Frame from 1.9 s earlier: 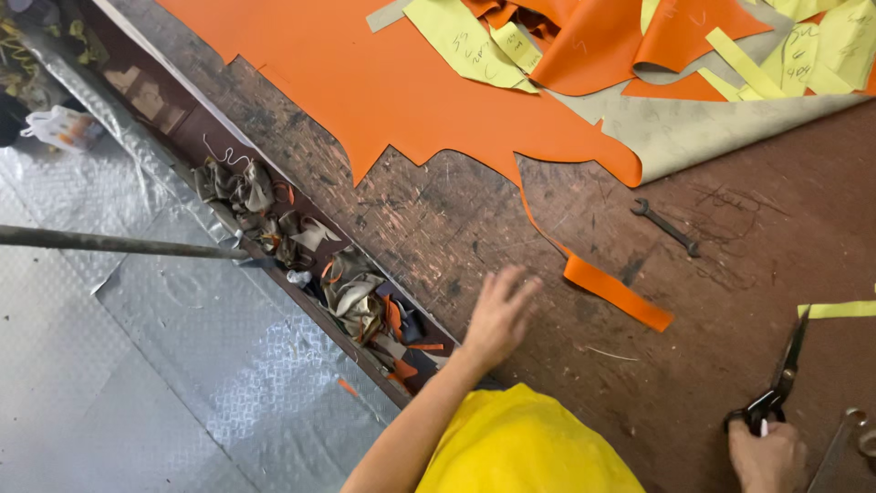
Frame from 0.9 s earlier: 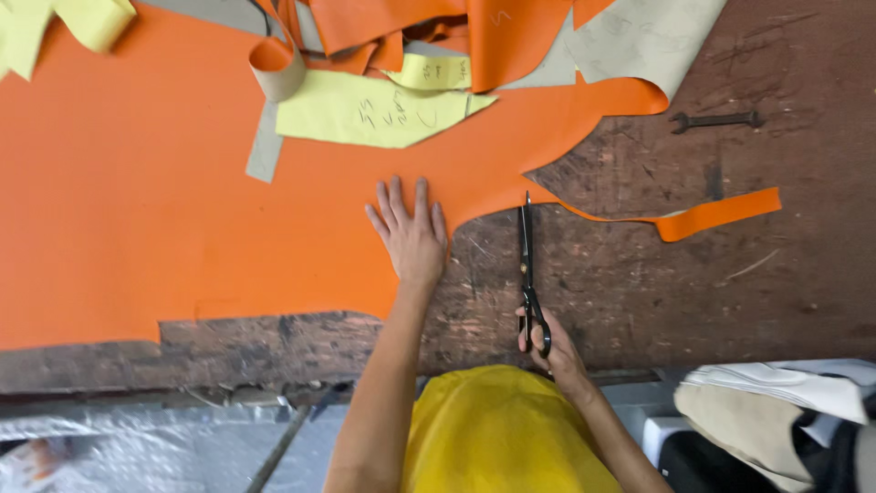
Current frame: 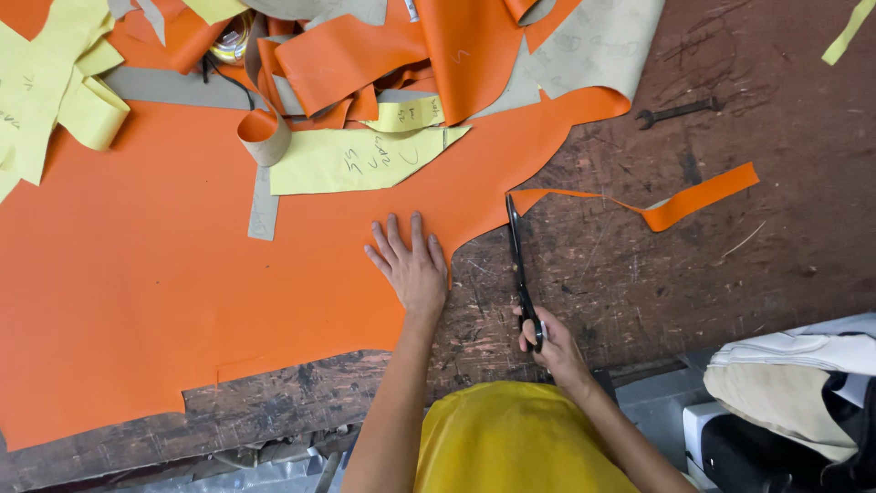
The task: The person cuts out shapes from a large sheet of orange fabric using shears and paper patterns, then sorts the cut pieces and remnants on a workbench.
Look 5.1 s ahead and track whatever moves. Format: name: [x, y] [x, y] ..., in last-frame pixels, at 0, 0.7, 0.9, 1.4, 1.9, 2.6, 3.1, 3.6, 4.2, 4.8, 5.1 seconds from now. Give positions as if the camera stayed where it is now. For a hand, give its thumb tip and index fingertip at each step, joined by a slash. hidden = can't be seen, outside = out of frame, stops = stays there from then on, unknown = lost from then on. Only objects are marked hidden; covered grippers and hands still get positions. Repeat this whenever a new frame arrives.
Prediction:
black tailor's shears: [520, 281] [513, 281] [538, 287] [717, 347] [775, 286] [482, 311] [472, 296] [465, 299] [493, 301] [667, 263] [750, 300]
large orange fabric sheet: [219, 260] [219, 260] [219, 260] [219, 260] [219, 260] [219, 260] [219, 260] [219, 260] [219, 260] [219, 260] [316, 209]
narrow orange strip offcut: [688, 200] [688, 200] [688, 200] [713, 198] [600, 337] hidden hidden hidden hidden hidden hidden
small pointed orange scrap: hidden hidden hidden hidden hidden [412, 334] [419, 310] [417, 312] [397, 397] hidden hidden
white marking pen: [541, 330] [534, 331] [555, 340] hidden hidden hidden [521, 284] [514, 288] [540, 282] hidden hidden
left hand: [433, 241]/[414, 217] [433, 239]/[415, 215] [431, 240]/[416, 216] [689, 243]/[690, 183] [576, 368]/[578, 356] [434, 350]/[411, 345] [427, 320]/[439, 321] [427, 324]/[437, 326] [414, 415]/[416, 410] [530, 185]/[511, 147] [739, 29]/outside
right hand: [527, 328]/[516, 314] [515, 322]/[505, 313] [538, 330]/[528, 319] [746, 406]/[702, 390] [807, 337]/[787, 325] [515, 314]/[517, 313] [506, 305]/[506, 302] [503, 309]/[499, 306] [532, 310]/[524, 300] [683, 311]/[664, 298] [754, 337]/[728, 321]

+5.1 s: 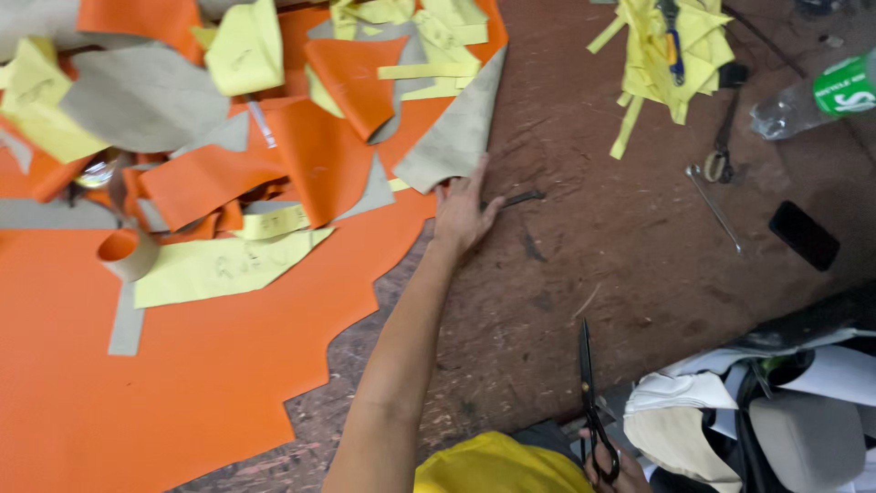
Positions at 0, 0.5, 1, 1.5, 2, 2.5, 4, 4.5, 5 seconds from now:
black tailor's shears: [590, 404] [622, 371] [633, 363] [629, 303] [622, 241] [615, 243] [558, 247] [543, 347] outside
large orange fabric sheet: [151, 370] [170, 411] stops
small dark open-end wrench: [517, 200] [513, 255] [508, 312] [458, 183] [485, 165] stops
orange corner offcut: hidden [565, 247] [565, 247] [565, 247] [565, 247] [578, 244] [568, 270] outside hidden
white marking pen: hidden hidden hidden [700, 333] [680, 217] [668, 210] [616, 219] [602, 336] [480, 490]
left hand: [505, 201]/[488, 155] [507, 280]/[496, 251] [507, 340]/[498, 331] [450, 201]/[444, 203] [584, 297]/[570, 271] [588, 302]/[577, 278] [574, 323]/[571, 296] outside outside
right hand: [599, 440]/[580, 427] [642, 411]/[618, 403] [655, 403]/[630, 394] [671, 329]/[653, 336] [674, 235]/[647, 233] [665, 232]/[641, 239] [608, 242]/[595, 244] [596, 353]/[583, 360] outside

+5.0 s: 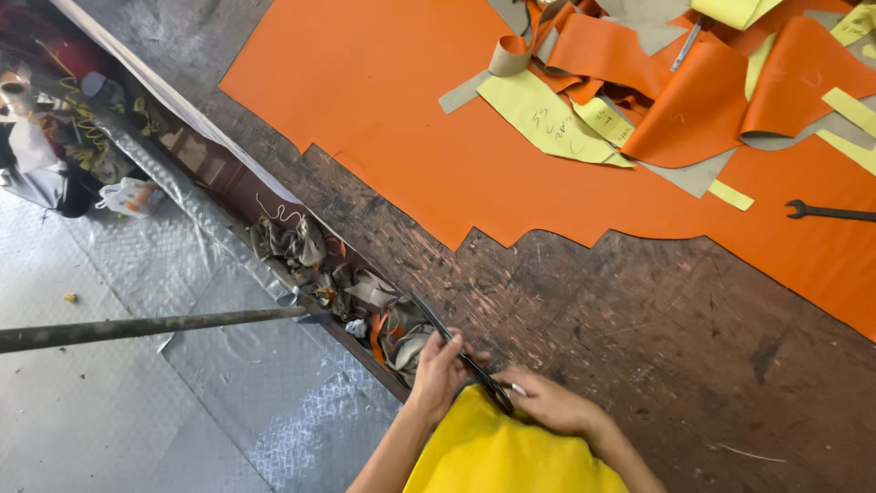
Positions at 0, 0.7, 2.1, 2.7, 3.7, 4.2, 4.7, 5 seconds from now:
black tailor's shears: [463, 356] [412, 230] [478, 126] stops
large orange fabric sheet: [411, 123] [411, 123] [425, 111] [422, 122] [405, 123] stops
white marking pen: [517, 389] [465, 224] hidden [727, 173] stops
left hand: [456, 339]/[459, 334] [409, 210]/[409, 205] [296, 122]/[295, 128] [264, 135]/[266, 143] [334, 122]/[345, 96] [371, 170]/[406, 114] [367, 226]/[431, 165] [368, 229]/[444, 180]
right hand: [505, 397]/[495, 384] [468, 230]/[473, 227] [675, 202]/[686, 208] [721, 235]/[732, 244] [639, 239]/[634, 241] [413, 147]/[424, 126] [423, 187]/[434, 180] [427, 195]/[436, 182]

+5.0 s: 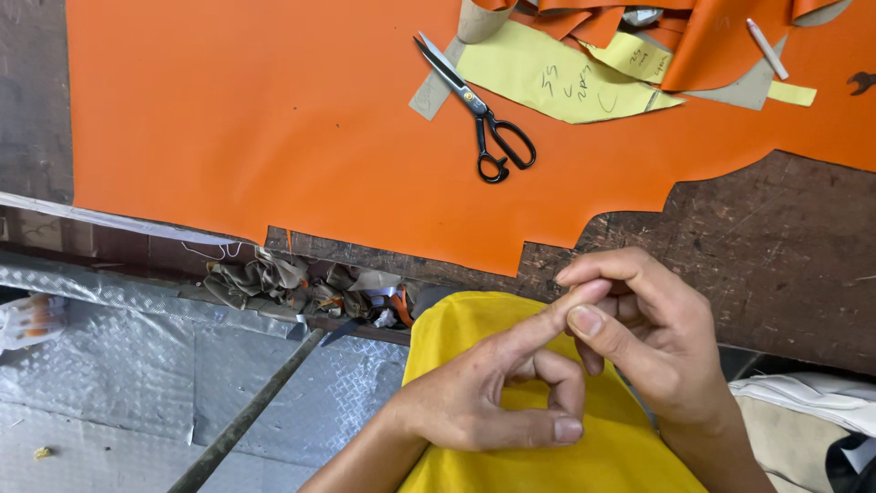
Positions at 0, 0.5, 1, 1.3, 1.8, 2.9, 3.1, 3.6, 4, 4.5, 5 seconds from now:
large orange fabric sheet: [342, 110] [342, 110] [342, 110] [342, 110] [342, 110] [342, 110] [342, 110] [342, 110] [342, 110] [365, 75] [359, 76]
left hand: [571, 436]/[601, 289] [535, 383]/[561, 246] [315, 185]/[305, 143] [215, 178]/[188, 146] [370, 146]/[377, 105] [328, 144]/[326, 97] [338, 139]/[337, 94] [335, 131]/[339, 96] [301, 169]/[307, 144] [308, 247]/[324, 228] [378, 270]/[390, 260]
right hand: [582, 314]/[574, 282] [535, 291]/[536, 243] [421, 202]/[435, 166] [409, 224]/[419, 186] [429, 227]/[445, 195] [396, 212]/[407, 178] [396, 215]/[406, 183] [396, 213]/[408, 182] [376, 222]/[393, 186] [343, 231]/[335, 218] [328, 237]/[318, 222]

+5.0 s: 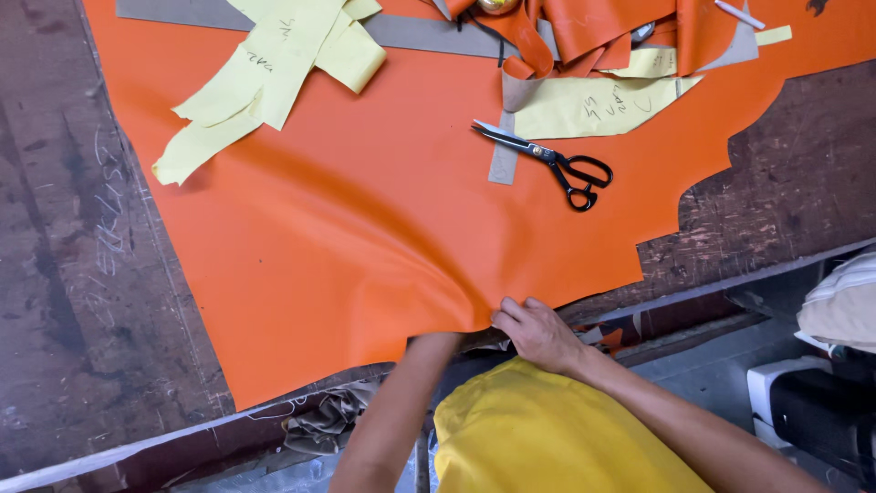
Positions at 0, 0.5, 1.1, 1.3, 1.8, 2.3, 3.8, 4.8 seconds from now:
large orange fabric sheet: [424, 178] [435, 172] [423, 166] [422, 173] [406, 198] stops
long tapered orange piece with grey backing: [602, 19] [602, 19] [602, 19] [602, 19] [602, 19] [602, 19] [764, 4] [526, 284]
left hand: [532, 338]/[534, 324] [412, 307]/[409, 294] [235, 329]/[190, 333] [308, 297]/[272, 281] [273, 292]/[232, 288] [426, 166]/[407, 134] [518, 320]/[484, 315] [401, 324]/[365, 325]
right hand: [510, 332]/[496, 323] [497, 327]/[492, 320] [628, 250]/[651, 249] [631, 264]/[652, 264] [663, 266]/[674, 266] [563, 235]/[572, 207] [697, 19]/[708, 7] [601, 247]/[603, 230]

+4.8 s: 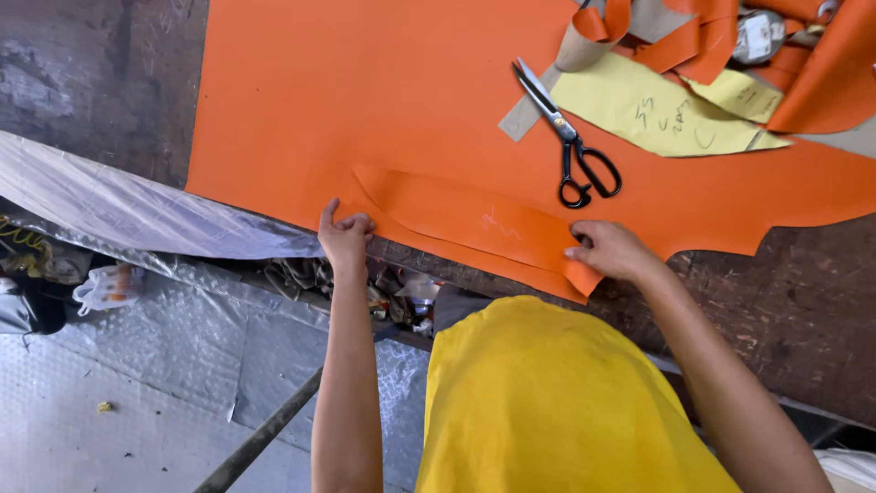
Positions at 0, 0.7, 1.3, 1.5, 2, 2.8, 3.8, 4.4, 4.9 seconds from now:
long tapered orange piece with grey backing: [472, 223] [471, 212] [463, 219] [464, 224] [475, 237] [479, 235] [496, 257] stops
left hand: [362, 215]/[334, 199] [371, 175]/[376, 166] [332, 210]/[335, 191] [391, 218]/[381, 188] [436, 242]/[420, 200] [434, 243]/[416, 203] [470, 260]/[478, 241] [437, 261]/[455, 241] [464, 227]/[469, 207]
right hand: [568, 254]/[581, 243] [565, 240]/[572, 231] [581, 262]/[576, 248] [576, 256]/[593, 234] [588, 264]/[599, 247] [596, 256]/[603, 250] [634, 203]/[645, 191] outside outside

